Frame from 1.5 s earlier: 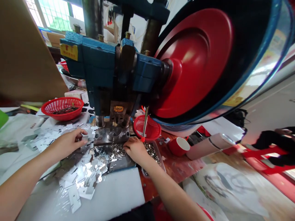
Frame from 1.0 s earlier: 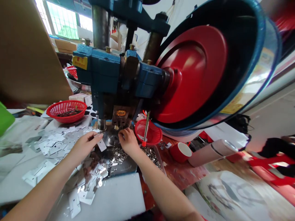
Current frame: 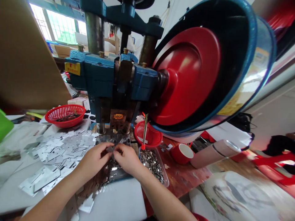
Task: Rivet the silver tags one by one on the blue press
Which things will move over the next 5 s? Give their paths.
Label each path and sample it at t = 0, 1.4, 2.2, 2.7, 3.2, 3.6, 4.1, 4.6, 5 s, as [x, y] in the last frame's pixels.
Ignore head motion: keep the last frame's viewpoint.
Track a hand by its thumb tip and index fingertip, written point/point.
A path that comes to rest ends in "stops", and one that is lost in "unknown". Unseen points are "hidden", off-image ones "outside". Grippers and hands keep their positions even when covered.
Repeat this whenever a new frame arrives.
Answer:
silver metal tag: [111, 149] [114, 137] stops
left hand: [111, 151]/[113, 144] [107, 159]/[106, 159] [107, 160]/[106, 158] [105, 159]/[103, 161] [98, 156]/[104, 151] [99, 155]/[102, 155] stops
right hand: [115, 152]/[112, 152] [126, 145]/[123, 145] [125, 143]/[123, 144] [120, 135]/[119, 136] [114, 141]/[113, 138] [120, 146]/[118, 146] [120, 153]/[119, 154] [121, 155]/[118, 154] [126, 152]/[122, 151]

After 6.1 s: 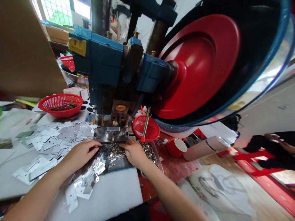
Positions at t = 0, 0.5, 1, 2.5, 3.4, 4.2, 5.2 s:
left hand: [98, 147]/[102, 146] [98, 146]/[102, 146] [98, 143]/[100, 136] [112, 126]/[112, 126] [112, 126]/[113, 125] [62, 158]/[66, 152] [80, 151]/[80, 147]
right hand: [126, 148]/[118, 145] [129, 148]/[124, 146] [122, 147]/[120, 147] [121, 131]/[114, 127] [119, 131]/[113, 130] [133, 129]/[128, 128] [125, 157]/[124, 159]

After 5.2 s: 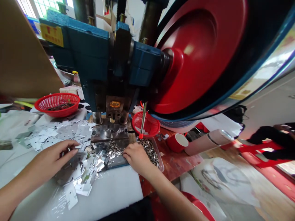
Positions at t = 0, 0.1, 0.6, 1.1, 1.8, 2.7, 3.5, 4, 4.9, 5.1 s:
silver metal tag: [79, 145] [86, 143] [105, 134] [111, 126] [111, 126] [111, 126] [111, 126] [111, 126] [107, 126] [109, 127]
left hand: [77, 150]/[78, 145] [82, 146]/[84, 139] [100, 132]/[101, 130] [109, 124]/[109, 123] [104, 132]/[105, 132] [103, 149]/[102, 150] [102, 147]/[104, 146] [103, 147]/[103, 147] [101, 130]/[101, 129] [105, 125]/[105, 126]
right hand: [124, 154]/[124, 156] [124, 149]/[122, 150] [113, 125]/[112, 123] [115, 125]/[113, 122] [124, 132]/[120, 132] [124, 144]/[124, 146] [132, 146]/[129, 144] [136, 154]/[134, 154] [113, 129]/[110, 128] [116, 127]/[112, 124]

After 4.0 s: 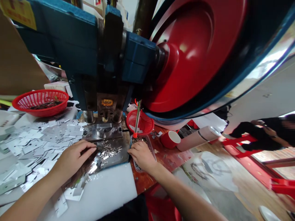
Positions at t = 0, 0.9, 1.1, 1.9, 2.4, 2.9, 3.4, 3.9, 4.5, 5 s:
left hand: [94, 148]/[96, 148] [92, 130]/[93, 129] [97, 124]/[98, 125] [96, 130]/[103, 126] [92, 131]/[98, 125] [90, 134]/[97, 122] [91, 131]/[96, 122] [78, 131]/[80, 129] [56, 136]/[57, 138] [73, 134]/[71, 132]
right hand: [130, 153]/[128, 153] [106, 128]/[103, 127] [109, 126]/[105, 123] [108, 130]/[102, 126] [131, 126]/[126, 124] [141, 129]/[132, 127] [140, 129]/[130, 128] [137, 130]/[131, 126] [111, 124]/[111, 123] [131, 123]/[130, 126]

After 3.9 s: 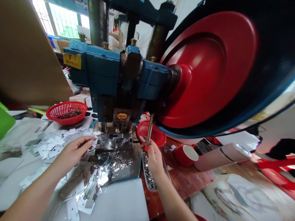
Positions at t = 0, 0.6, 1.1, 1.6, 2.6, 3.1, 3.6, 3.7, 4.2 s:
silver metal tag: hidden hidden [83, 142] [91, 146] [106, 146] [116, 134] [116, 140] [115, 138] [116, 134]
left hand: [94, 140]/[95, 138] [76, 145]/[75, 146] [88, 143]/[87, 141] [88, 146]/[84, 147] [103, 144]/[104, 142] [116, 133]/[115, 133] [113, 138]/[112, 136] [112, 137]/[111, 135] [115, 134]/[116, 130]
right hand: [149, 144]/[142, 139] [123, 135]/[123, 133] [142, 135]/[141, 137] [125, 156]/[121, 156] [118, 134]/[117, 133] [119, 134]/[118, 134] [119, 137]/[119, 136] [120, 134]/[119, 134] [119, 133]/[117, 130]

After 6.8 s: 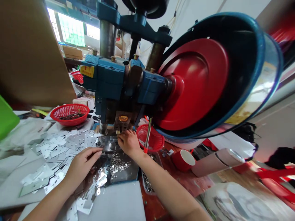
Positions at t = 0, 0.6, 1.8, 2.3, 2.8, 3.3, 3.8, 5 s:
silver metal tag: hidden hidden hidden hidden [67, 174] [74, 169] [89, 152] [116, 136]
left hand: [101, 152]/[102, 150] [114, 135]/[114, 136] [105, 134]/[105, 133] [82, 154]/[83, 150] [74, 181]/[76, 172] [79, 175]/[82, 166] [89, 155]/[92, 149] [115, 135]/[117, 133]
right hand: [119, 138]/[117, 138] [125, 139]/[118, 136] [145, 142]/[136, 139] [139, 140]/[134, 138] [142, 137]/[140, 134] [122, 157]/[121, 159] [117, 136]/[116, 134] [120, 136]/[119, 133]

